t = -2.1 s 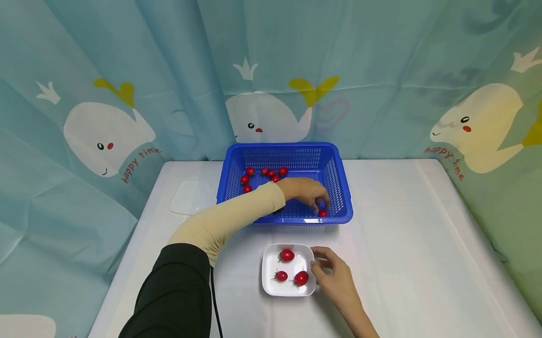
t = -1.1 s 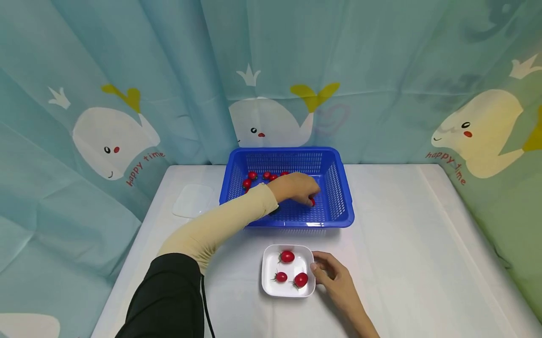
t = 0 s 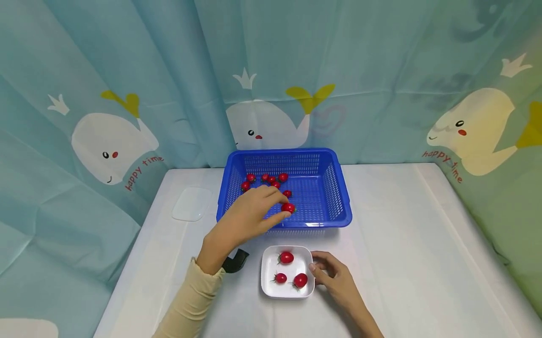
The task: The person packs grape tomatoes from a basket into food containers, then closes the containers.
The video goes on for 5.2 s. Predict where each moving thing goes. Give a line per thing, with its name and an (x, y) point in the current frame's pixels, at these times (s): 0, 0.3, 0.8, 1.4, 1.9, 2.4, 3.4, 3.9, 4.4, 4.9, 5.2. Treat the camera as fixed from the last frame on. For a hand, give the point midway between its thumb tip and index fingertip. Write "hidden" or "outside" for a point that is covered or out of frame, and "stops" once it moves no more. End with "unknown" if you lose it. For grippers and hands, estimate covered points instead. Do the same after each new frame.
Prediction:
red grape tomato: (288, 207) (283, 229) (280, 253) (288, 270) (292, 278) (286, 282) (275, 290) stops
left hand: (288, 212) (284, 233) (282, 257) (290, 273) (293, 282) (293, 280) (272, 228) (268, 196) (277, 184) stops

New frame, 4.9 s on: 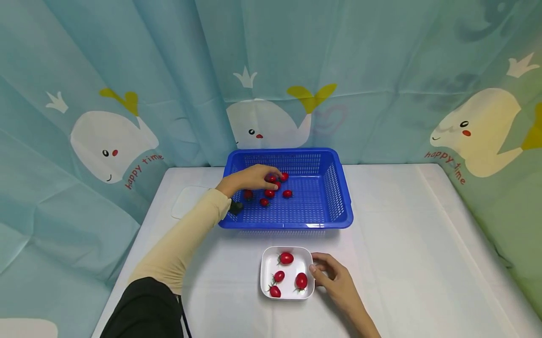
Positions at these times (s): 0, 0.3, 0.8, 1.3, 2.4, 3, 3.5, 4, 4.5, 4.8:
red grape tomato: (277, 185) (277, 185) (278, 188) (280, 187) (283, 183) (297, 201) (303, 222) (304, 256) (302, 281) (299, 289)
left hand: (280, 184) (279, 186) (282, 189) (283, 191) (286, 185) (299, 200) (304, 220) (305, 252) (304, 277) (301, 285)

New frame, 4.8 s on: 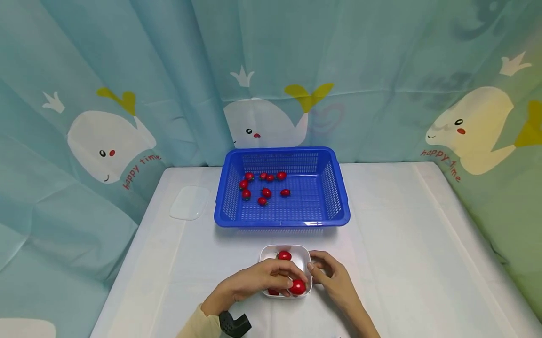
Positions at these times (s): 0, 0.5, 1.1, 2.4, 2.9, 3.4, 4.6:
left hand: (300, 283) (298, 283) (300, 284) (299, 281) (293, 262) (287, 230) (289, 174)

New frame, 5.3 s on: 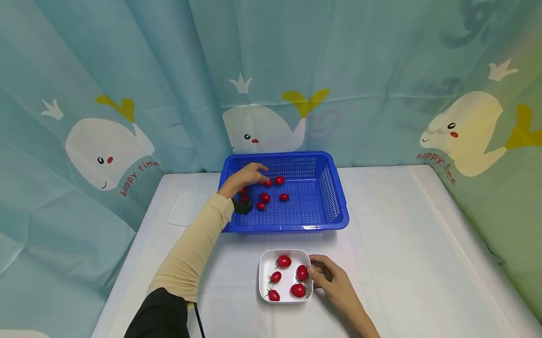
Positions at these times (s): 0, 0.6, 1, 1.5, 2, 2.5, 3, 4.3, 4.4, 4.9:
red grape tomato: hidden hidden (251, 183) (251, 183) (251, 179) (255, 178) (261, 189) (276, 264) (276, 266) (284, 277)
left hand: (267, 176) (259, 184) (255, 190) (254, 189) (254, 184) (257, 179) (262, 189) (277, 263) (278, 264) (286, 278)

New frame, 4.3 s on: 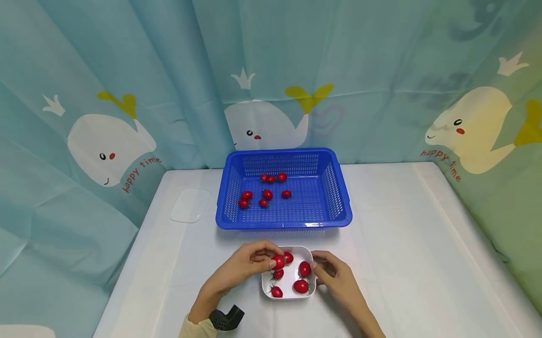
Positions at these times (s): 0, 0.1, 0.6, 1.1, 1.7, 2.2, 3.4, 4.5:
red grape tomato: (278, 262) (279, 264) (286, 275) (292, 288) (292, 290) (289, 287) (285, 284) (285, 284)
left hand: (279, 260) (280, 262) (288, 276) (297, 290) (297, 290) (293, 283) (279, 201) (271, 175)

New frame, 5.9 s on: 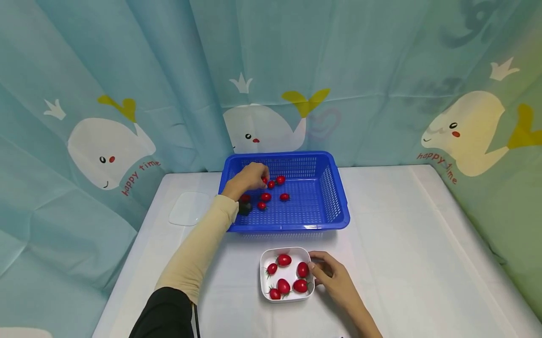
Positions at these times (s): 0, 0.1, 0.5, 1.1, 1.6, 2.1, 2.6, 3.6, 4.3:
red grape tomato: (264, 180) (264, 180) (266, 183) (269, 197) (272, 228) (282, 251) (292, 269) (291, 273) (290, 273)
left hand: (266, 186) (267, 185) (272, 188) (274, 201) (277, 233) (289, 257) (299, 279) (295, 282) (294, 260)

